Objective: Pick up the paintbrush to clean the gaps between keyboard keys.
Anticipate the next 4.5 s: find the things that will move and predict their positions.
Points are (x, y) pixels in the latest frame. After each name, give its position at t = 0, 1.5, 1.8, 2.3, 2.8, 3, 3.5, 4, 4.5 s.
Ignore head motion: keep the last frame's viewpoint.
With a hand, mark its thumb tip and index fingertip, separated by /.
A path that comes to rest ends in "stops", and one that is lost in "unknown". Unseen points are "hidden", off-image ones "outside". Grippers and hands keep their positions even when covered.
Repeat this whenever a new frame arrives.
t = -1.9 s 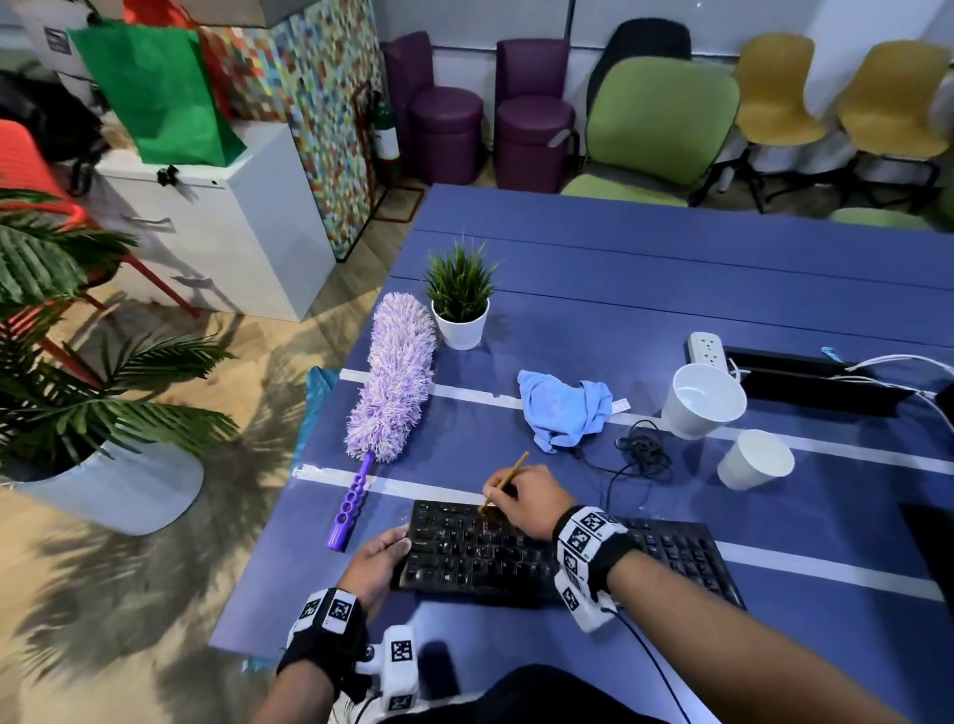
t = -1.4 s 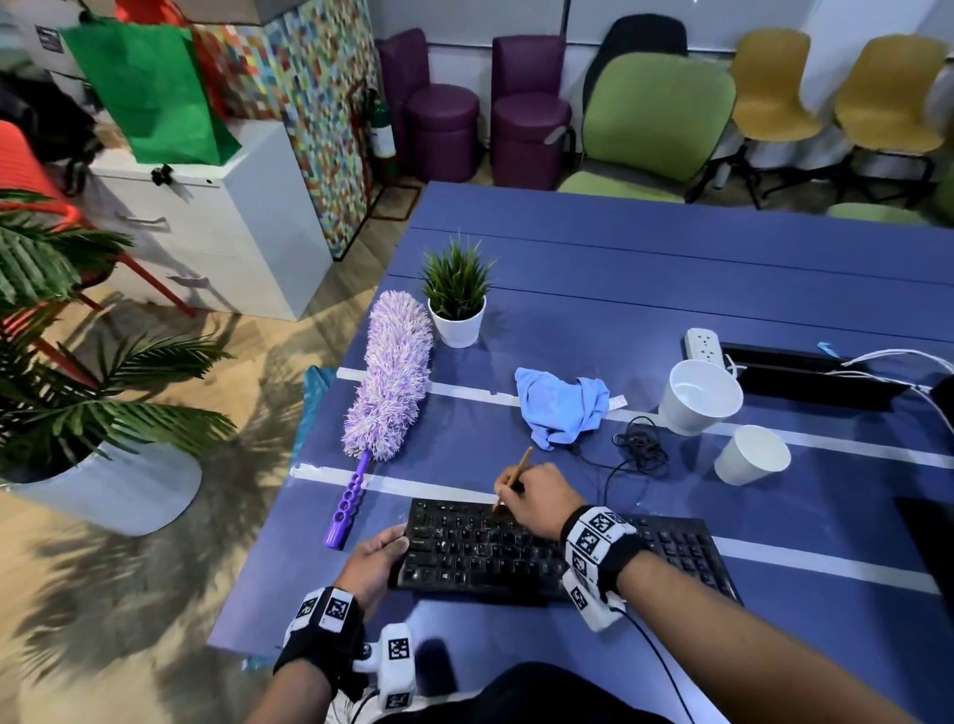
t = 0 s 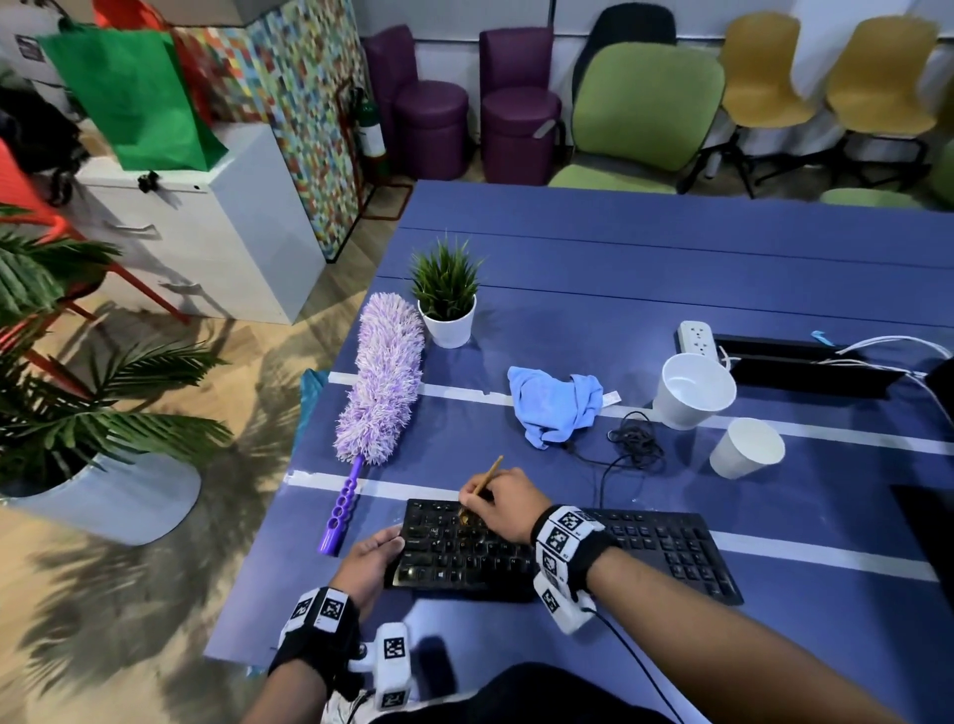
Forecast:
wooden paintbrush: (481, 484) (451, 466) (484, 461) (501, 487) (503, 491) (500, 487) (513, 470) (551, 496) (550, 505)
right hand: (465, 494)/(467, 507) (437, 476)/(436, 488) (466, 476)/(472, 492) (482, 496)/(483, 513) (489, 502)/(493, 515) (483, 503)/(486, 513) (496, 478)/(501, 493) (537, 503)/(540, 516) (532, 515)/(535, 528)

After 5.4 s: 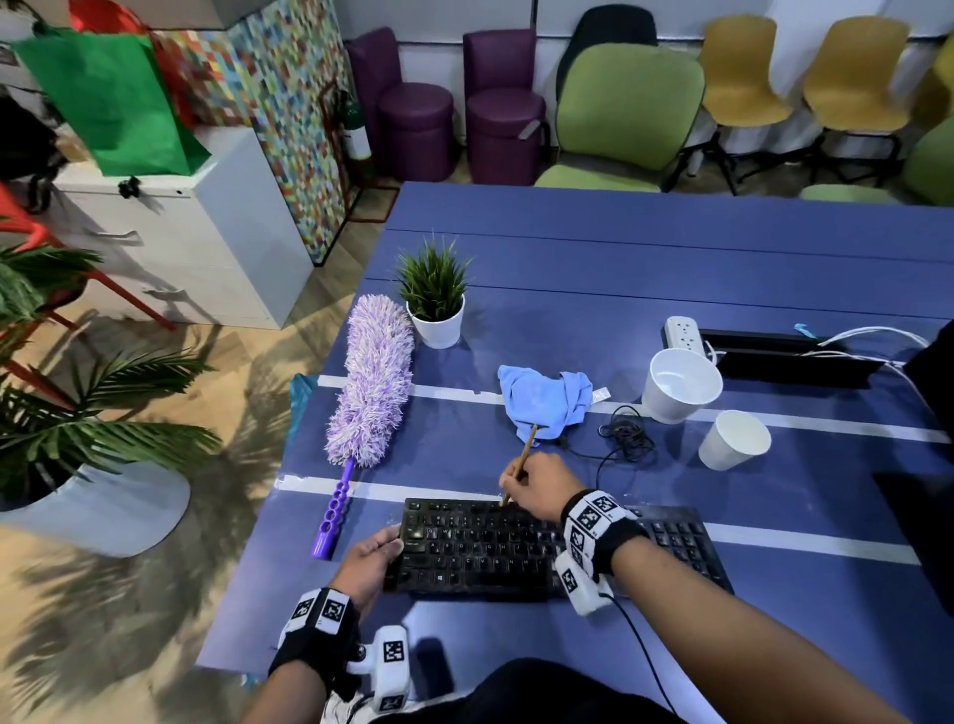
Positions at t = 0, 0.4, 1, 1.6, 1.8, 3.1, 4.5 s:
wooden paintbrush: (520, 464) (491, 464) (505, 475) (513, 472) (597, 477) (606, 454) (721, 489)
black keyboard: (556, 551) (553, 549) (550, 548) (529, 532) (530, 537) (533, 536) (538, 534)
left hand: (402, 548)/(418, 534) (400, 548)/(417, 534) (404, 548)/(421, 530) (382, 518)/(400, 502) (379, 524)/(396, 507) (383, 525)/(400, 510) (416, 540)/(410, 502)
right hand: (504, 477)/(510, 495) (478, 473)/(483, 491) (482, 486)/(473, 490) (497, 480)/(496, 486) (585, 485)/(592, 497) (595, 464)/(597, 474) (711, 493)/(713, 510)

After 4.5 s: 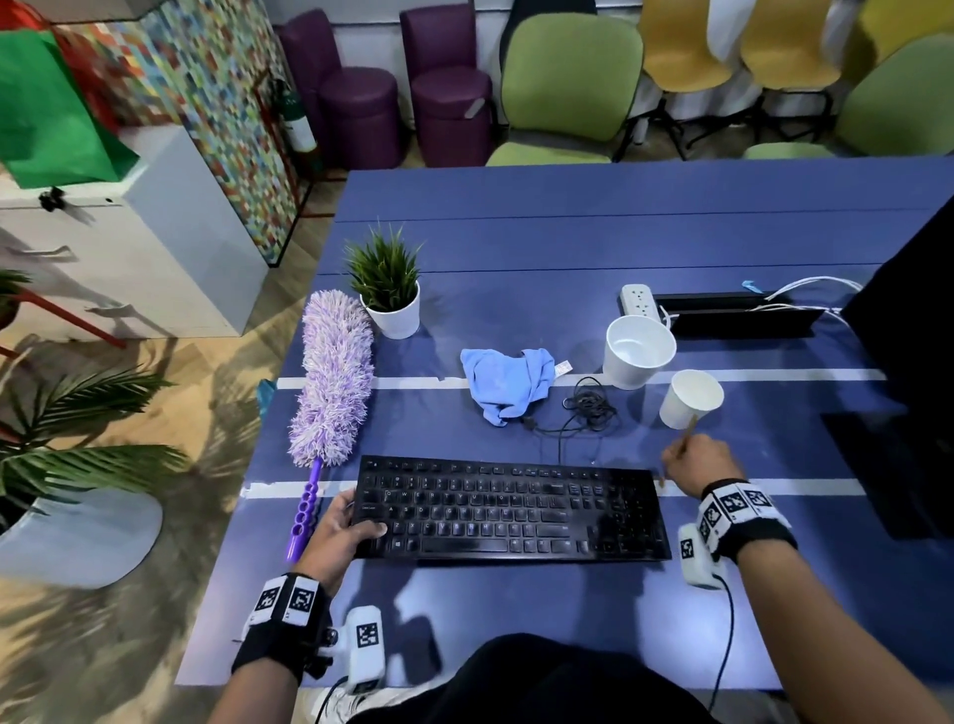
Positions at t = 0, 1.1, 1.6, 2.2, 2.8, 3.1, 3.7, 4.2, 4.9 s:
wooden paintbrush: (680, 446) (401, 432) (426, 416) (435, 409) (475, 429) (505, 431) (517, 448) (534, 445) (606, 461)
left hand: (388, 532)/(379, 494) (384, 543)/(387, 496) (387, 538)/(389, 492) (387, 533)/(389, 491) (388, 538)/(391, 495) (389, 544)/(392, 503) (388, 545)/(389, 508) (384, 537)/(387, 512) (377, 472)/(387, 492)
right hand: (671, 452)/(674, 467) (387, 446)/(384, 453) (415, 426)/(421, 440) (421, 424)/(425, 438) (463, 440)/(465, 453) (493, 442)/(494, 456) (507, 454)/(509, 467) (525, 450)/(529, 466) (576, 449)/(577, 476)

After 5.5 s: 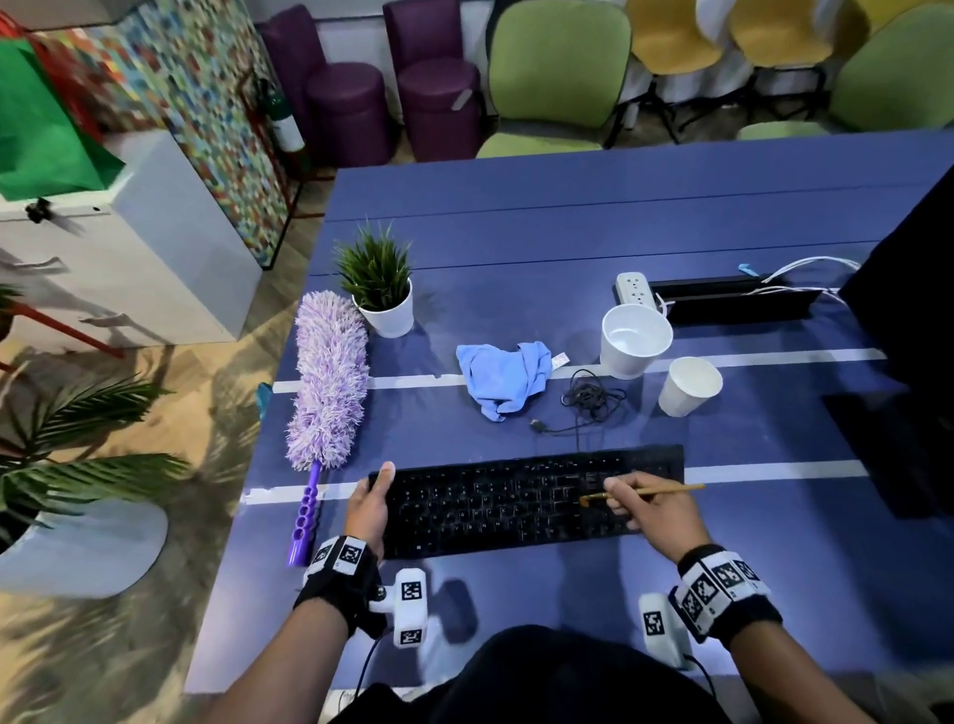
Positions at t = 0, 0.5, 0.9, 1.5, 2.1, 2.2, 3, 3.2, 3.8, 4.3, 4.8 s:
wooden paintbrush: (644, 491) (549, 472) (585, 448) (470, 484) (586, 473) (562, 485) (442, 514) (421, 522) (429, 527) (532, 500) (491, 512)
black keyboard: (531, 500) (524, 475) stops
right hand: (608, 481)/(609, 494) (524, 469)/(518, 460) (564, 441)/(561, 450) (455, 485)/(443, 482) (564, 469)/(557, 455) (539, 480)/(531, 468) (424, 509)/(414, 502) (403, 517)/(393, 508) (417, 525)/(406, 521) (514, 500)/(505, 493) (474, 509)/(462, 501)

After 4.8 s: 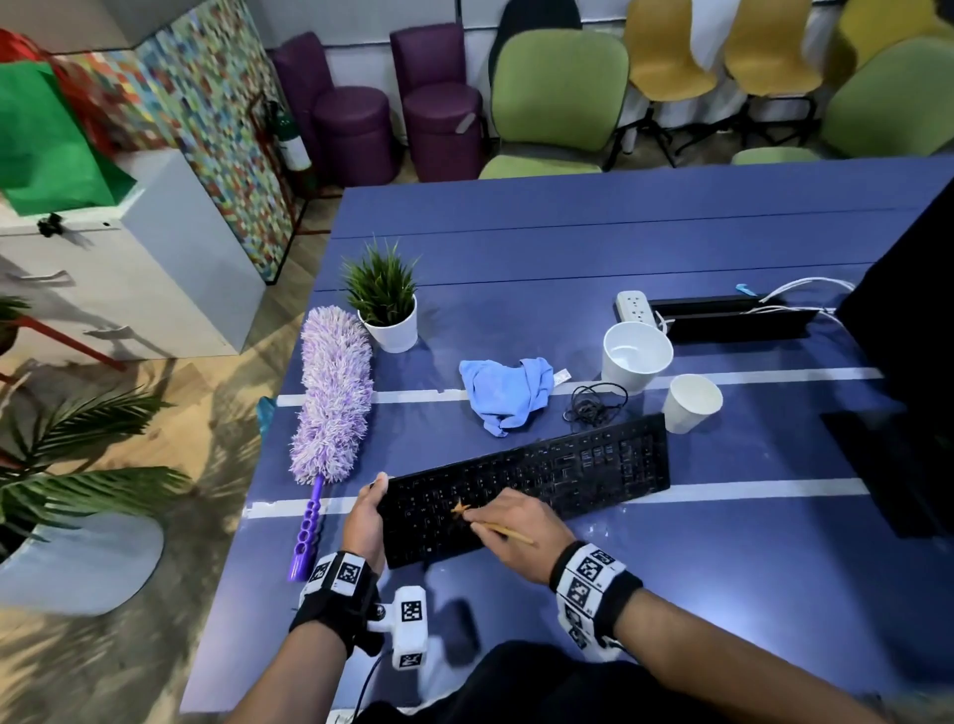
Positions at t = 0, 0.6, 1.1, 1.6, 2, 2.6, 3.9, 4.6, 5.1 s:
wooden paintbrush: (495, 527) (599, 500) (612, 493) (570, 510) (483, 539) (451, 557) (563, 538) (605, 501) (625, 485)
left hand: (387, 474)/(396, 479) (387, 476)/(399, 482) (385, 473)/(398, 483) (386, 476)/(400, 485) (389, 473)/(402, 485) (389, 475)/(399, 484) (384, 478)/(395, 489) (375, 475)/(383, 485) (368, 470)/(375, 482)
right hand: (478, 524)/(466, 516) (579, 500)/(571, 488) (598, 492)/(589, 485) (551, 508)/(540, 502) (466, 535)/(452, 528) (433, 553)/(421, 548) (550, 533)/(533, 524) (591, 498)/(578, 491) (611, 485)/(600, 475)

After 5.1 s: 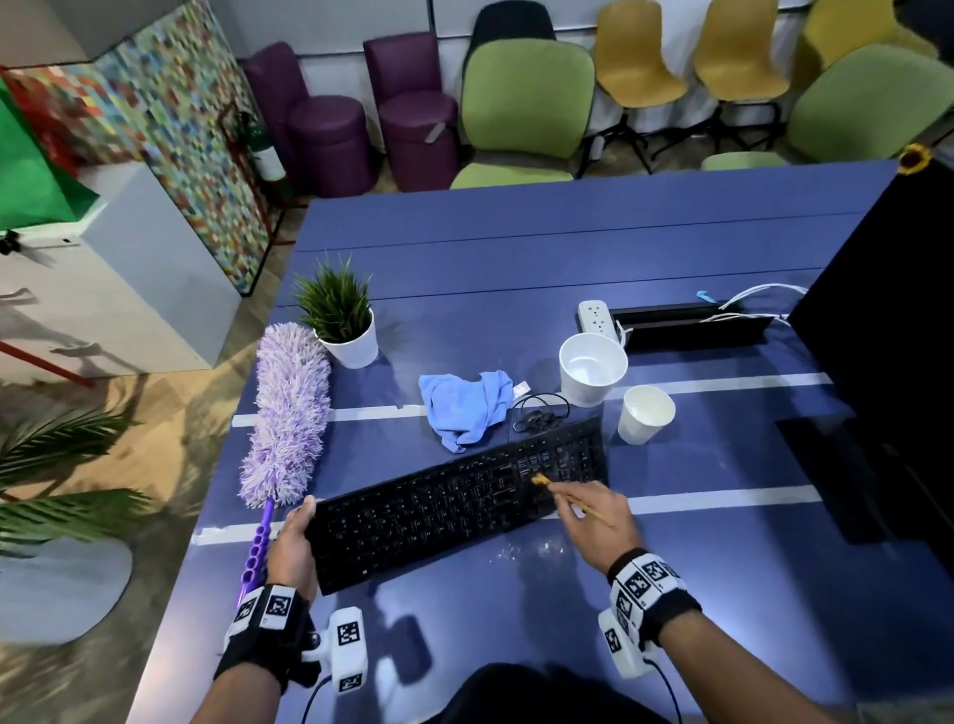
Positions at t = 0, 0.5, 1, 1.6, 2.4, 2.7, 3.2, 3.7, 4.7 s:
wooden paintbrush: (574, 502) (589, 478) (589, 463) (585, 494) (597, 498) (583, 486) (546, 482) (559, 470) (674, 520)
black keyboard: (462, 505) (457, 502) (456, 502) (457, 504) (458, 504) (458, 503) (459, 502) (458, 504) (461, 526)
left hand: (313, 494)/(327, 503) (313, 493)/(329, 502) (312, 499)/(330, 498) (312, 502)/(326, 506) (319, 505)/(332, 502) (315, 503)/(332, 505) (313, 500)/(331, 506) (316, 504)/(329, 503) (327, 509)/(333, 530)
right hand: (560, 501)/(549, 492) (575, 475)/(561, 467) (574, 462)/(564, 456) (580, 495)/(564, 489) (580, 497)/(567, 486) (568, 483)/(555, 475) (531, 480)/(516, 474) (541, 467)/(529, 460) (670, 524)/(663, 498)

